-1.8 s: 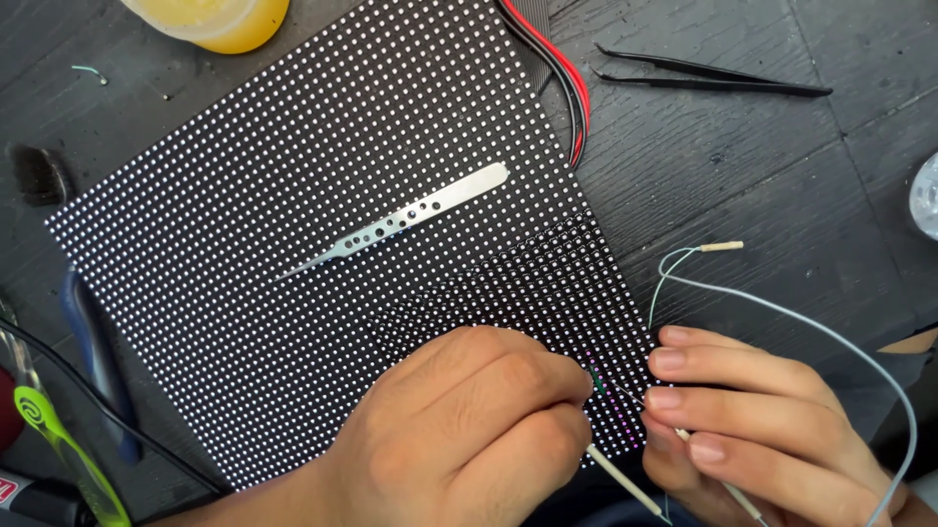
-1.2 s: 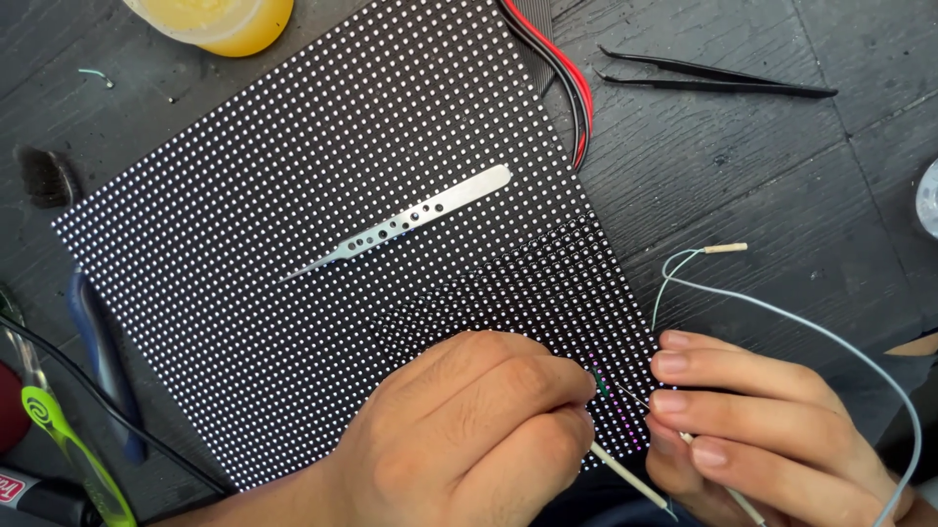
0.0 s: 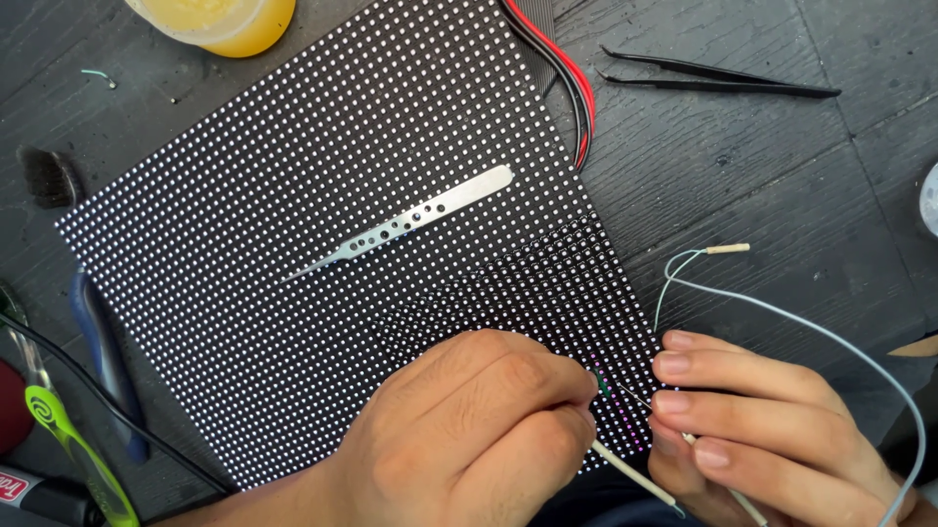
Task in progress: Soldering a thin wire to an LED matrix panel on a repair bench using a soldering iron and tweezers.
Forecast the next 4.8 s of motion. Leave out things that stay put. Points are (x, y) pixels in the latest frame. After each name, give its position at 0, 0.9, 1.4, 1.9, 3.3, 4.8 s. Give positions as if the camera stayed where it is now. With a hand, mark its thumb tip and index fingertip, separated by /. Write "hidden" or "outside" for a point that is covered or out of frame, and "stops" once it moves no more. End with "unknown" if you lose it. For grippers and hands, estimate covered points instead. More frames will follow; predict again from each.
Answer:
cream needle probe with light blue wire: (724, 477) (724, 477) (722, 478) (721, 479) (720, 483) (620, 518)
left hand: (587, 400)/(571, 429) (581, 400)/(569, 427) (576, 401)/(568, 431) (572, 399)/(565, 433) (570, 408)/(557, 445) (523, 435)/(503, 475)
right hand: (658, 435)/(704, 443) (661, 432)/(702, 448) (656, 433)/(702, 445) (655, 431)/(702, 445) (651, 444)/(725, 450) (603, 484)/(611, 475)

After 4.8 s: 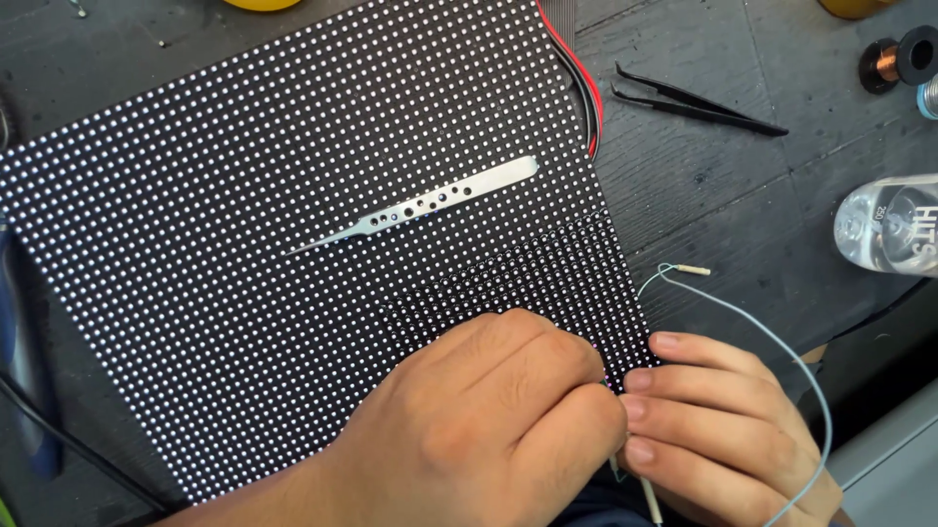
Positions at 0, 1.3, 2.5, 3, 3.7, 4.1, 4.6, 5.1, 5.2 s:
cream needle probe with light blue wire: (646, 483) (632, 477) (620, 476) (623, 479) stops
left hand: (598, 386)/(564, 433) (597, 365)/(553, 434) (587, 362)/(545, 430) (598, 367)/(551, 433) (613, 379)/(585, 418) stops
right hand: (624, 455)/(637, 442) (637, 454)/(630, 443) (632, 446)/(622, 444) (630, 444)/(627, 444) (664, 458)/(635, 443) (663, 462)/(633, 444) (659, 456)/(634, 442) (654, 451)/(633, 445) (650, 448)/(633, 445)

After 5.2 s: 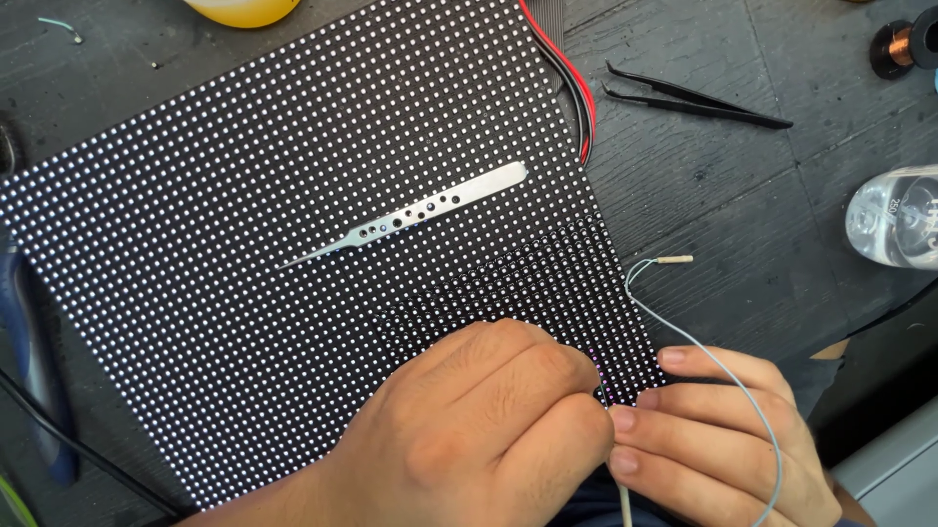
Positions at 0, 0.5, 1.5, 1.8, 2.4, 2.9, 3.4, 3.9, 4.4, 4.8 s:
left hand: (591, 393)/(563, 433) (589, 385)/(555, 438) (591, 388)/(552, 441) (589, 391)/(543, 446) (583, 389)/(546, 449) (589, 385)/(557, 436) (589, 385)/(563, 433) stops

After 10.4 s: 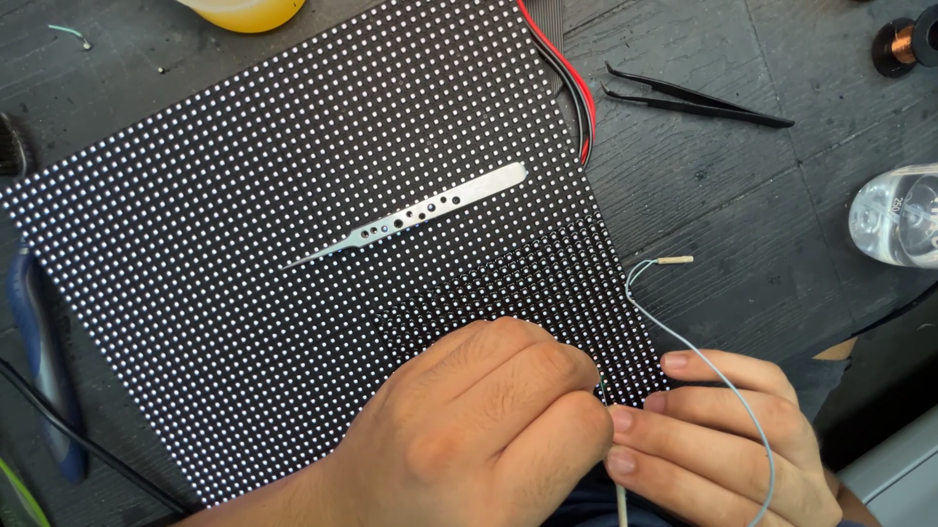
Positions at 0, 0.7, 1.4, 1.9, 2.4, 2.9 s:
cream needle probe with light blue wire: hidden hidden hidden hidden (644, 510) outside
cream needle probe with light blue wire: (620, 489) (621, 488) (623, 489) (624, 490) (660, 510) outside
left hand: (592, 386)/(560, 433) (593, 385)/(555, 442) (594, 387)/(558, 437) (597, 388)/(561, 436) (627, 434)/(610, 438) (618, 507)/(625, 470)
right hand: (652, 455)/(625, 448) (653, 449)/(624, 448) (651, 449)/(627, 447) (651, 447)/(629, 448) (629, 460)/(658, 475) outside/(648, 519)

